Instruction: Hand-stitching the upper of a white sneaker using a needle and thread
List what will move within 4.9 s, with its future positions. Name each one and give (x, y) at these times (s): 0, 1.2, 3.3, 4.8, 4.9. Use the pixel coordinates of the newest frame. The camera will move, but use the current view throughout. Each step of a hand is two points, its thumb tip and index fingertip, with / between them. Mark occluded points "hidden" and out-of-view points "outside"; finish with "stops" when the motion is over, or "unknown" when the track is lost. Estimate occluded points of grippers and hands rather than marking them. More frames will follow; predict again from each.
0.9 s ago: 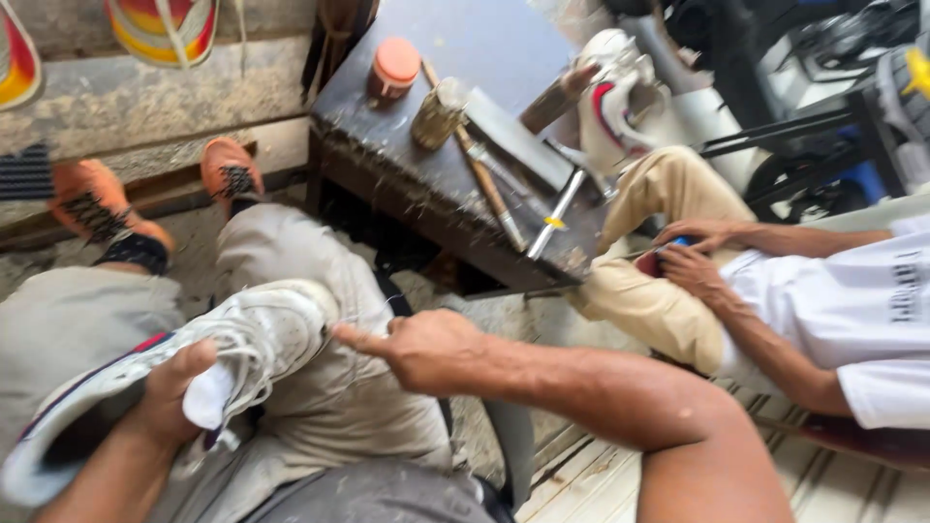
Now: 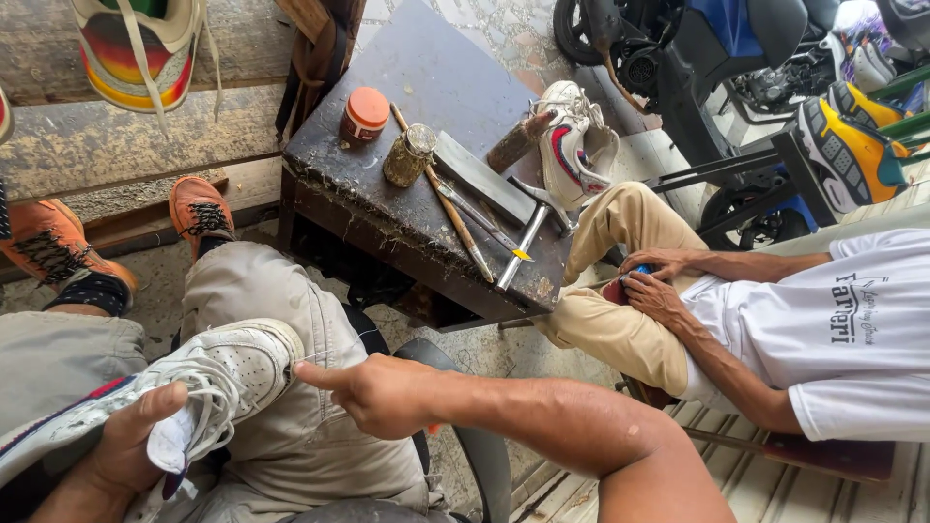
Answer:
white sneaker with purple tongue label: (167, 407) (164, 412) (145, 410) (157, 405) (148, 402)
orange-handled stitching awl: (432, 427) (318, 363) (380, 337) (415, 357) (409, 348)
right hand: (344, 394)/(297, 367) (361, 394)/(316, 379) (258, 366)/(244, 342) (305, 334)/(317, 330) (301, 333)/(314, 330)

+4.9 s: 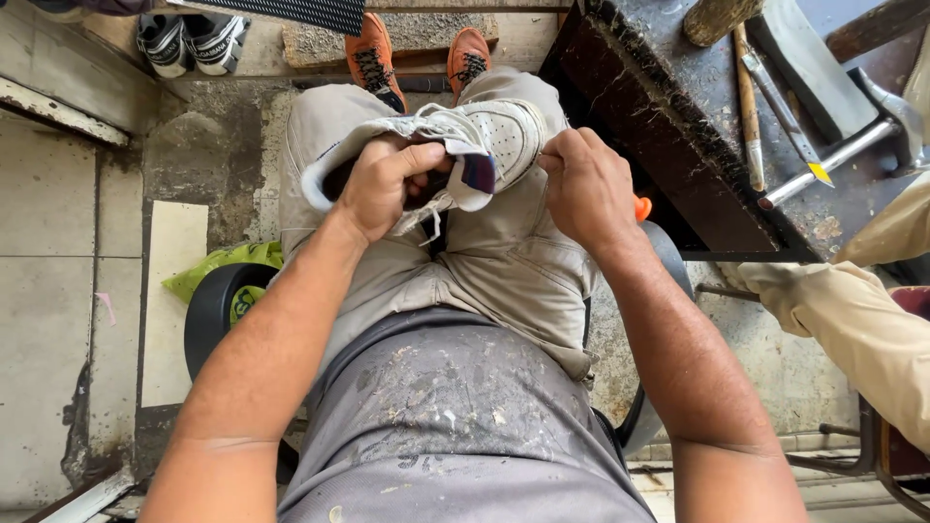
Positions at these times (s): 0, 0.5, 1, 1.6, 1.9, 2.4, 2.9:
orange-handled stitching awl: (639, 208) (665, 246) (602, 287) (532, 333) stops
white stitching thread: hidden (564, 176) (589, 200) (585, 184) (586, 157) (580, 165) (586, 181)
left hand: (453, 150)/(449, 161) (481, 164)/(475, 151) (454, 162)/(449, 169) (447, 162)/(437, 173) (458, 165)/(446, 173) (460, 161)/(451, 167) (436, 177)/(432, 178)
right hand: (543, 157)/(555, 159) (575, 187)/(589, 206) (572, 294)/(553, 269) (602, 194)/(603, 182) (605, 169)/(618, 156) (585, 181)/(590, 169) (624, 170)/(608, 195)

